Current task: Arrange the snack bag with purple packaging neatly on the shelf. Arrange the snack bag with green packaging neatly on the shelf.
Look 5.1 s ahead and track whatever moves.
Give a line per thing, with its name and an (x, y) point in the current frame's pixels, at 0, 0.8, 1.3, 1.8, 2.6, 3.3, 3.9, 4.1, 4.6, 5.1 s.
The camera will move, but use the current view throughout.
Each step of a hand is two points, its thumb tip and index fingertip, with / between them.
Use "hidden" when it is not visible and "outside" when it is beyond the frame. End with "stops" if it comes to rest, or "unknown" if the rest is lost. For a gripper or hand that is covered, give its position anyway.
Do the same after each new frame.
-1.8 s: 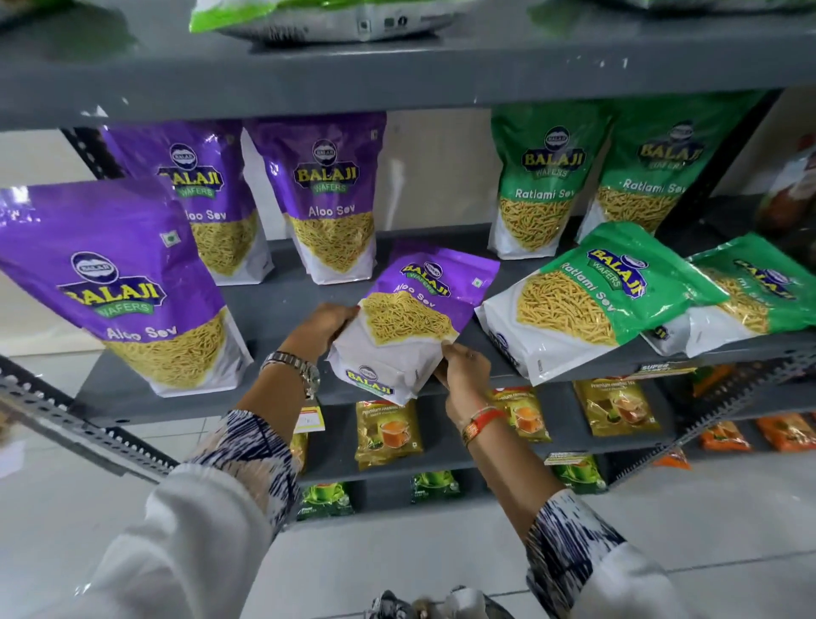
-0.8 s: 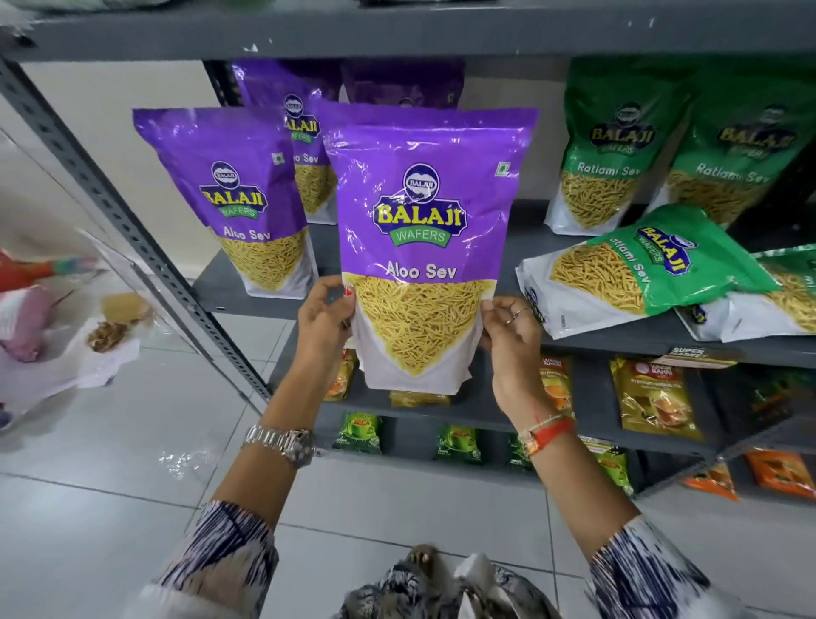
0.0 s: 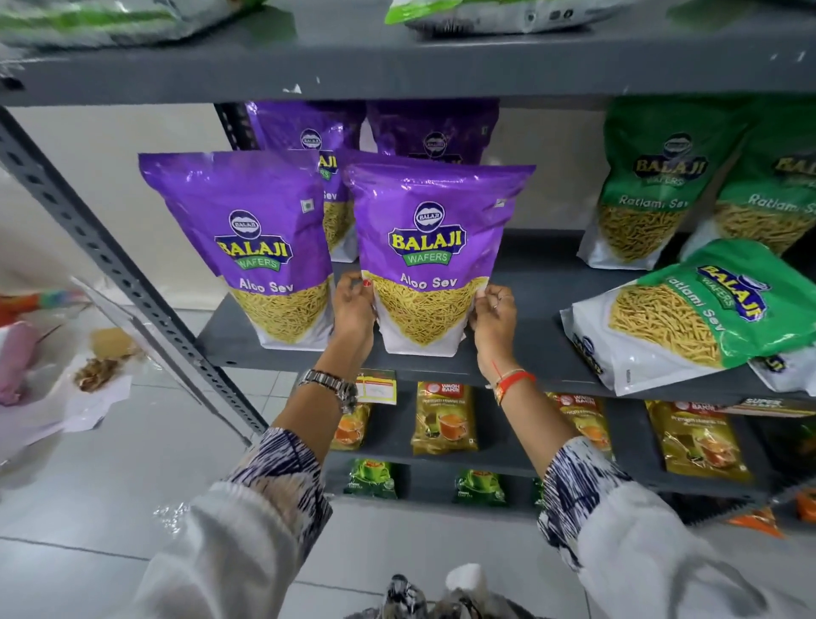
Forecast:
green Ratlami Sev snack bag: (695, 316) (695, 316) (685, 314) (709, 314) (752, 280) (666, 261) (689, 254) stops
green Ratlami Sev snack bag: (791, 370) (791, 370) (791, 370) (791, 370) (791, 370) (791, 370) outside outside outside outside
left hand: (365, 288)/(372, 280) (514, 289)/(484, 254) (641, 280)/(633, 289) (636, 301)/(640, 298) (639, 303)/(642, 295) (591, 277)/(576, 267) outside (801, 289)/(783, 288) outside/(810, 310) (785, 343)/outside
right hand: (478, 291)/(475, 292) (662, 327)/(686, 318) (708, 353)/(718, 365) (754, 353)/(763, 362) outside (738, 273)/(732, 265) outside outside outside outside

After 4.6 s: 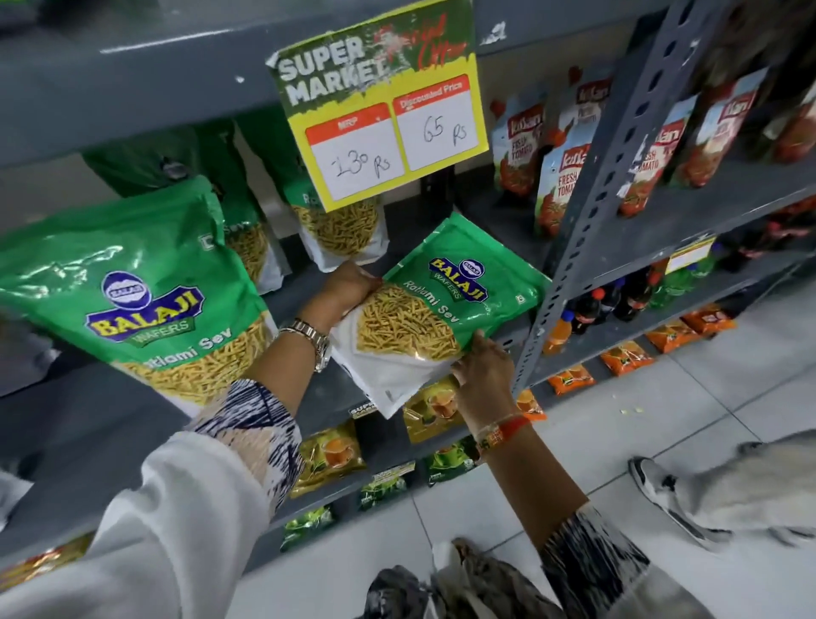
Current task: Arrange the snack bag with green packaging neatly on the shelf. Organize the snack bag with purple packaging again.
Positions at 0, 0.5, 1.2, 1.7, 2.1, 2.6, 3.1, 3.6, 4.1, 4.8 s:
green Ratlami Sev snack bag: (153, 322) (153, 322) (153, 322) (153, 322) (153, 322) (153, 322) (153, 322) (198, 327) (240, 306) (298, 282)
green Ratlami Sev snack bag: (433, 306) (410, 319) (387, 288) (381, 258) (389, 259) (398, 262) (404, 257) stops
left hand: (385, 282)/(385, 294) (325, 364)/(336, 364) (302, 343)/(311, 342) (318, 305)/(322, 301) (339, 298)/(345, 285) (343, 319)/(338, 304) (117, 385)/(110, 381) (154, 365)/(155, 356) (174, 361)/(179, 353) outside
right hand: (476, 336)/(472, 339) (480, 330)/(484, 336) (452, 275)/(447, 277) (440, 236)/(430, 232) (438, 260)/(421, 258) (456, 286)/(454, 278) (263, 350)/(282, 323) (245, 338)/(261, 319) (264, 333)/(288, 310) outside/(10, 452)

